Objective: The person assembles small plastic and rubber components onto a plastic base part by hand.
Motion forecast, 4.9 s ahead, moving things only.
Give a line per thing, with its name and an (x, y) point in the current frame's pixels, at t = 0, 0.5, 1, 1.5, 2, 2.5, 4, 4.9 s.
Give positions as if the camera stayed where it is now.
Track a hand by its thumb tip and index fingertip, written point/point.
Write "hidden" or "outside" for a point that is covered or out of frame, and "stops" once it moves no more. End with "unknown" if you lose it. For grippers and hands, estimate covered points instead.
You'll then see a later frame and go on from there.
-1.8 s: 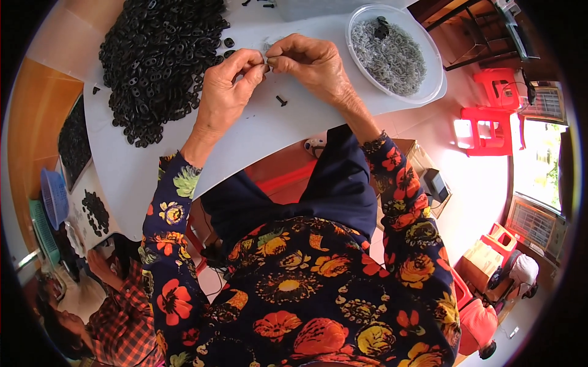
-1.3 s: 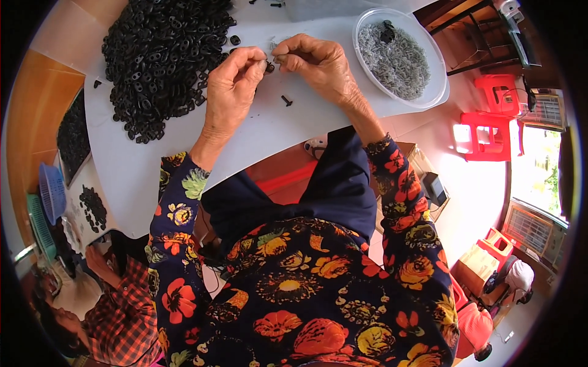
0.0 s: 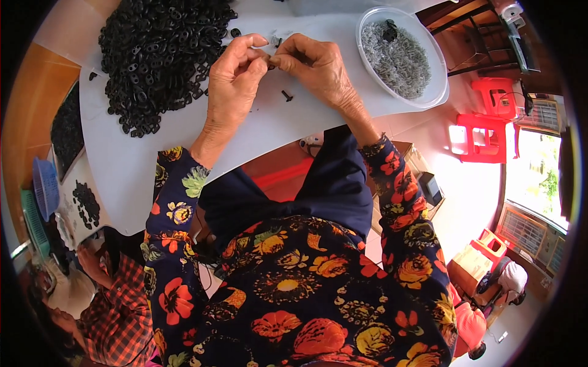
small black plastic slotted insert: (269, 60) (275, 54) (273, 52) (272, 55) (275, 60) (276, 61) (282, 48) (275, 54)
left hand: (265, 59)/(265, 43) (272, 57)/(271, 48) (267, 55)/(270, 44) (266, 57)/(271, 55) (273, 64)/(278, 60) (273, 64)/(277, 59) (274, 47)/(277, 48) (261, 36)/(269, 39)
right hand: (274, 61)/(282, 56) (280, 59)/(282, 43) (282, 54)/(283, 43) (282, 54)/(278, 47) (280, 53)/(283, 57) (281, 55)/(284, 56) (291, 44)/(284, 45) (283, 53)/(283, 44)

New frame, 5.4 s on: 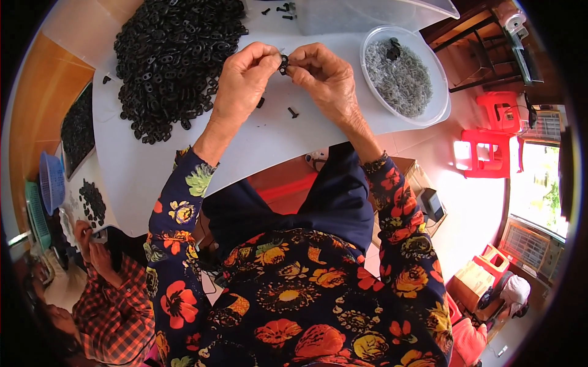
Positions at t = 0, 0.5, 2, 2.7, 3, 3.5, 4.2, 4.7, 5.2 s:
black oval plastic housing: (284, 61) (284, 61) (286, 75) (288, 78) (286, 79) (290, 75) hidden hidden hidden
left hand: (278, 55)/(280, 60) (281, 58)/(280, 69) (281, 65)/(276, 79) (281, 70)/(278, 83) (281, 71)/(278, 85) (281, 68)/(279, 83) (205, 41)/(222, 67) (215, 46)/(230, 69) (213, 45)/(228, 64)
right hand: (294, 70)/(293, 61) (295, 67)/(295, 57) (279, 87)/(286, 68) (281, 87)/(288, 72) (279, 87)/(287, 74) (282, 84)/(290, 73) (255, 52)/(254, 47) (259, 68)/(260, 63) (253, 70)/(251, 64)

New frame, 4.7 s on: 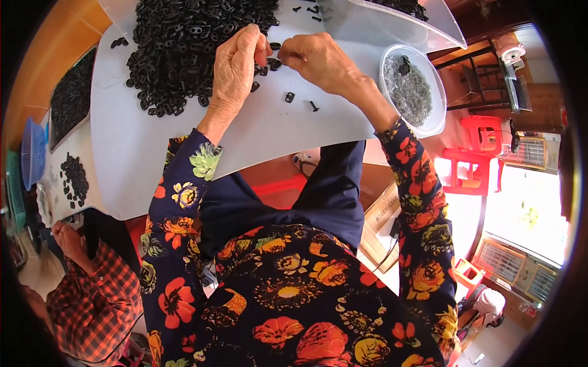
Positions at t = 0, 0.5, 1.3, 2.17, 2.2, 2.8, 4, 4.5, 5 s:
small black plastic slotted insert: hidden (270, 56) (282, 42) (282, 49) (282, 49) (279, 52) (288, 51) stops
left hand: (254, 26)/(260, 53) (251, 25)/(258, 48) (275, 45)/(276, 46) (272, 42)/(283, 44) (272, 43)/(283, 44) (270, 43)/(280, 43) (281, 51)/(286, 52) stops
right hand: (285, 59)/(285, 55) (274, 61)/(272, 55) (290, 42)/(286, 39) (285, 44)/(281, 44) (285, 44)/(281, 44) (285, 53)/(287, 52) (309, 49)/(309, 48) (312, 41)/(308, 39) (295, 47)/(288, 41)

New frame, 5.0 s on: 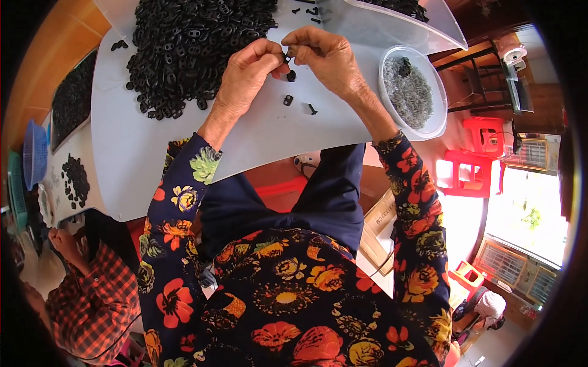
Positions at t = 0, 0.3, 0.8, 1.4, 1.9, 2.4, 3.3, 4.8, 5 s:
small black plastic slotted insert: (286, 58) (288, 59) (287, 58) (290, 58) (290, 59) (290, 56) (289, 60) (310, 69) (309, 73)
black oval plastic housing: (291, 76) (291, 76) (291, 76) (291, 76) (291, 76) (291, 76) (291, 76) (301, 74) (301, 64)
left hand: (278, 57)/(283, 58) (281, 57)/(287, 56) (281, 57)/(285, 59) (284, 58)/(289, 56) (286, 60)/(288, 60) (285, 59)/(285, 59) (281, 59)/(285, 61) (293, 76)/(295, 70) (297, 69)/(297, 63)
right hand: (293, 50)/(286, 44) (297, 47)/(291, 38) (294, 50)/(289, 42) (287, 48)/(290, 54) (290, 48)/(294, 54) (291, 47)/(293, 53) (287, 47)/(291, 54) (315, 69)/(312, 66) (313, 73)/(311, 68)

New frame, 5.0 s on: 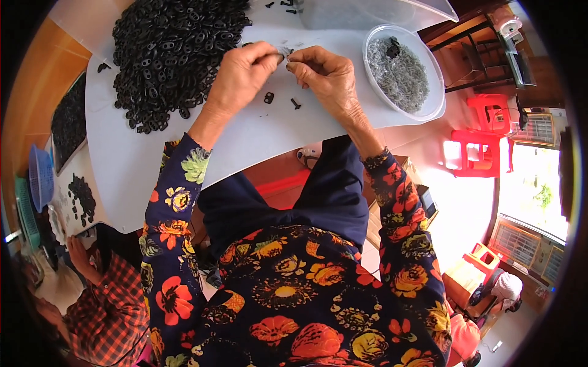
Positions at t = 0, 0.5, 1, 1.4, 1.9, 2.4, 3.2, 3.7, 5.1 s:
black oval plastic housing: (279, 59) (279, 52) (285, 59) (291, 53) (288, 55) (289, 54) (288, 60) (291, 65) hidden
left hand: (276, 64)/(277, 58) (275, 50)/(280, 55) (282, 54)/(280, 61) (287, 49)/(285, 60) (285, 50)/(280, 57) (284, 50)/(280, 58) (283, 50)/(279, 61) (283, 57)/(279, 68) (238, 32)/(247, 60)
right hand: (292, 66)/(290, 61) (296, 65)/(292, 55) (295, 65)/(291, 51) (298, 59)/(297, 46) (294, 62)/(294, 45) (296, 60)/(294, 44) (282, 75)/(286, 48) (285, 75)/(289, 60) (314, 2)/outside

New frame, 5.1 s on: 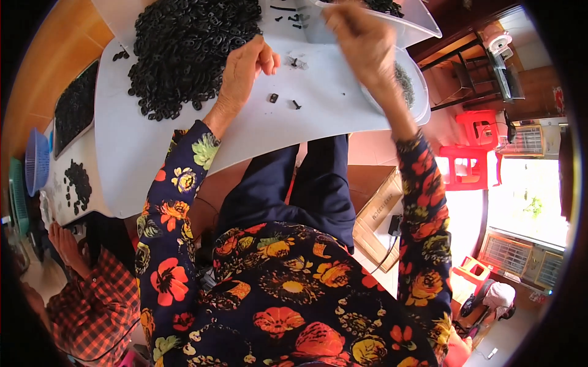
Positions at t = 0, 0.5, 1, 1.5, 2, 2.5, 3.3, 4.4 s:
small black plastic slotted insert: (273, 97) (277, 94) (276, 66) (276, 75) (279, 76) (275, 74) (272, 73) (277, 75)
left hand: (258, 38)/(263, 64) (243, 46)/(250, 74) (264, 60)/(267, 68) (276, 80)/(279, 81) (278, 83)/(280, 89) (271, 80)/(276, 87) stops
right hand: (329, 18)/(332, 15) (282, 93)/(278, 88) (282, 63)/(279, 63) (285, 72)/(283, 75) (305, 54)/(303, 53) (303, 44)/(303, 44) (280, 70)/(277, 69) (283, 69)/(280, 61)

